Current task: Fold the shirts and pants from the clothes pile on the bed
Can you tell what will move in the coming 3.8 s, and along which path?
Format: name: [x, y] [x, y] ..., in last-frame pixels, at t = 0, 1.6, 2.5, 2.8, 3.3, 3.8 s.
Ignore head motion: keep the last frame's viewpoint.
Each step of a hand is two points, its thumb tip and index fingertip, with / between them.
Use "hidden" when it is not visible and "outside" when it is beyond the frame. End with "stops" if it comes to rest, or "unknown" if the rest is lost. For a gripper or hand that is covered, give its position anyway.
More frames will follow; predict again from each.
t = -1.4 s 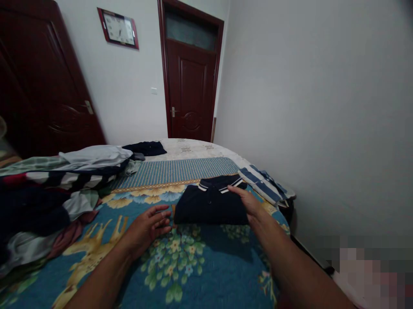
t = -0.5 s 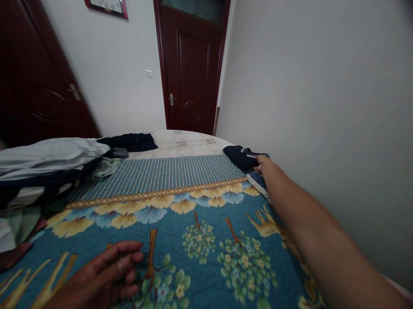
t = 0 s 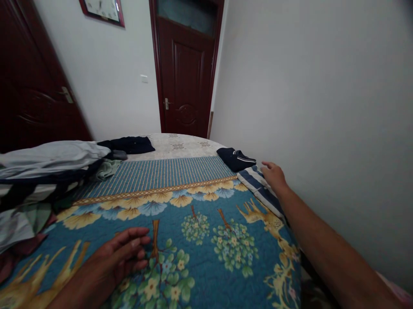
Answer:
navy garment with red and white stripes: [29, 189] [29, 189] [29, 189] outside outside [80, 210]
left hand: [146, 240]/[146, 231] outside outside outside outside [47, 176]/[52, 183]

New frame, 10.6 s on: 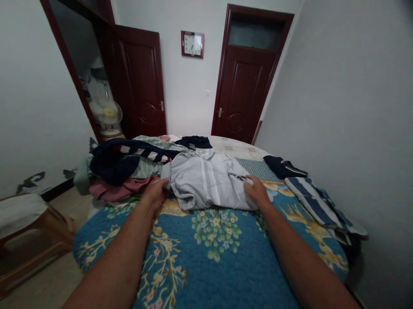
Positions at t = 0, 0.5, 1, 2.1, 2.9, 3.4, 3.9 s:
light gray striped polo shirt: [208, 180] [213, 180] [212, 181] [220, 184] [212, 195] [217, 194] [213, 196]
left hand: [172, 178]/[172, 178] [181, 181]/[182, 176] [161, 175]/[163, 174] [166, 181]/[166, 176] [184, 198]/[184, 189] [182, 201]/[184, 193] [182, 199]/[182, 188]
right hand: [246, 182]/[246, 175] [254, 190]/[254, 192] [266, 187]/[264, 187] [297, 180]/[294, 182] [245, 194]/[245, 181] [288, 181]/[287, 181] [254, 189]/[256, 185]

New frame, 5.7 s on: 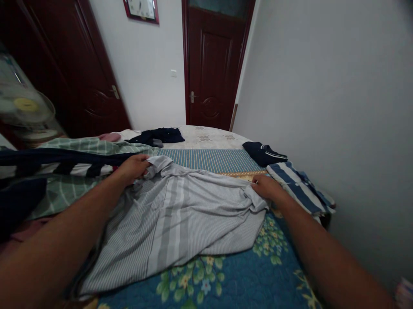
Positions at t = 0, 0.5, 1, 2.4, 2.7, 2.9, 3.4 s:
light gray striped polo shirt: [187, 216] [183, 218] [191, 200] [194, 197] [194, 204] [195, 204] [198, 199]
left hand: [154, 164]/[154, 164] [130, 171]/[129, 167] [144, 132]/[144, 130] unknown
right hand: [253, 185]/[253, 185] [264, 172]/[263, 173] [239, 136]/[239, 133] [261, 176]/[258, 175] [262, 177]/[258, 177] [262, 182]/[260, 172] [283, 177]/[284, 170]

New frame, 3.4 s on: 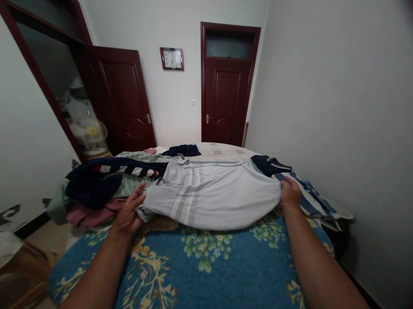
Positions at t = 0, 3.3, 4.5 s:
left hand: [149, 197]/[146, 184] [162, 204]/[152, 185] [141, 199]/[139, 189]
right hand: [283, 181]/[285, 177] [292, 201]/[295, 198] [299, 201]/[305, 199]

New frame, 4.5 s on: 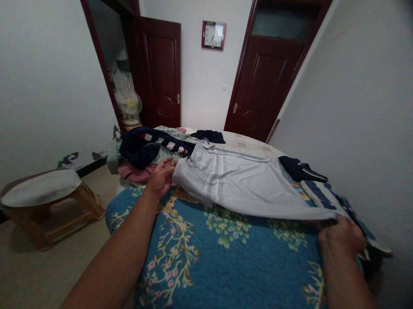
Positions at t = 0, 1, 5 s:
light gray striped polo shirt: [237, 181] [238, 180] [237, 194]
left hand: [176, 169]/[174, 160] [194, 194]/[195, 196] [174, 165]/[176, 165]
right hand: [332, 213]/[339, 213] [322, 206]/[324, 206] [251, 198]/[250, 191]

